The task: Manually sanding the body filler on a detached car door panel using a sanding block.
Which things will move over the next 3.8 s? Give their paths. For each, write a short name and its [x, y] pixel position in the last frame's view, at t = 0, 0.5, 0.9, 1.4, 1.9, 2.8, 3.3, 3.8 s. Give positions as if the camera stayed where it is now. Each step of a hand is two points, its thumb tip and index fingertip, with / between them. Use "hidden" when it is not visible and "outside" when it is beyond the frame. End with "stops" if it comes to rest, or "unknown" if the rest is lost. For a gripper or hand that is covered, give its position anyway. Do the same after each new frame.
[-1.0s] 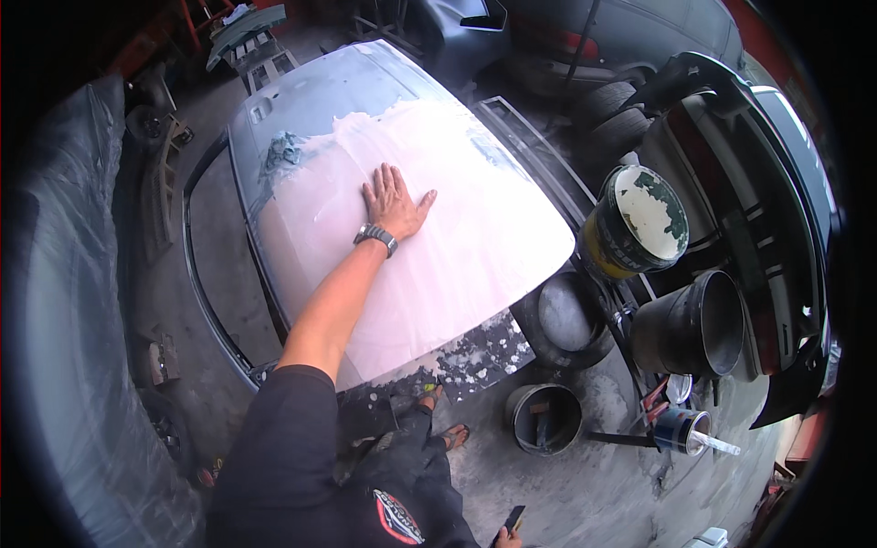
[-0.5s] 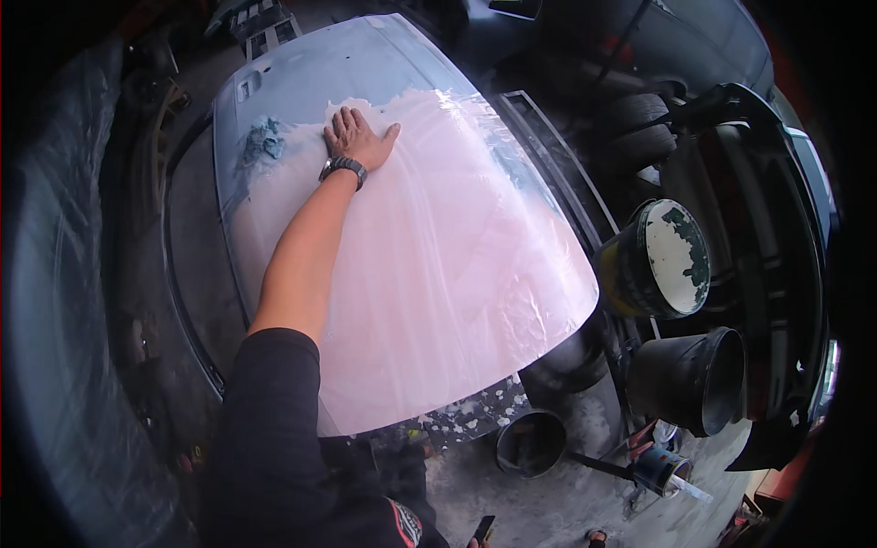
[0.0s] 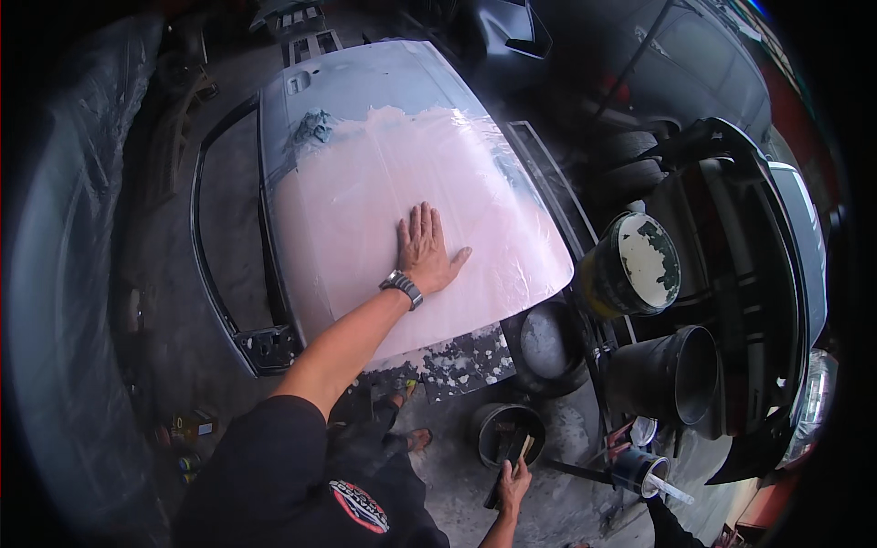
sanding block with dark sandpaper: [511, 463] [501, 310] [473, 281] [454, 254] [464, 245] [455, 245] [418, 237] [389, 251]
left hand: [467, 251]/[431, 210] [437, 300]/[419, 240] [380, 207]/[373, 162] [379, 181]/[384, 142] [388, 187]/[394, 146] unknown
right hand: [504, 466]/[521, 459] [483, 343]/[515, 307] [446, 270]/[479, 244] [432, 232]/[468, 215] [447, 222]/[480, 212] [436, 229]/[471, 211] [403, 233]/[431, 199] [379, 255]/[411, 215]

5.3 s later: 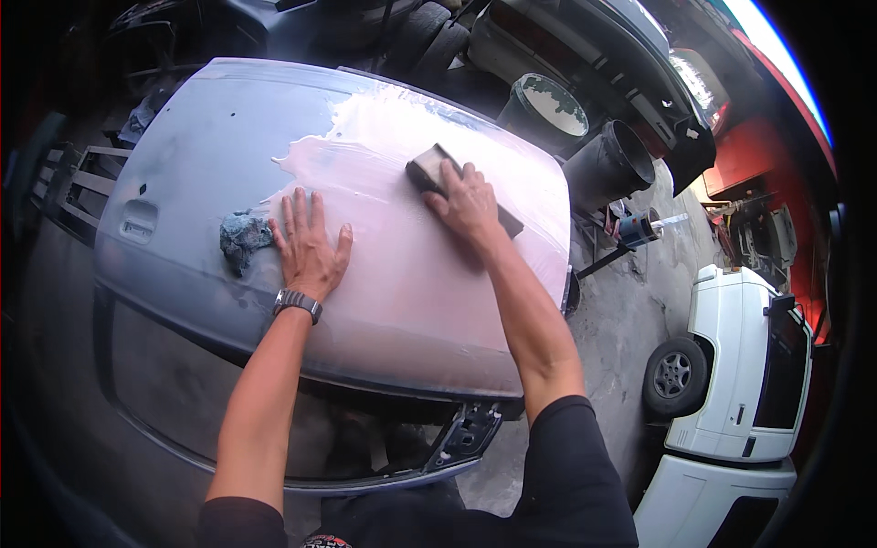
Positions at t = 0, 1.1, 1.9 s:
sanding block with dark sandpaper: [460, 195] [532, 475] [592, 427]
left hand: [344, 230]/[313, 196] [318, 385]/[291, 372] [220, 240]/[178, 227]
right hand: [429, 206]/[447, 170] [527, 466]/[534, 470] [583, 416]/[590, 409]

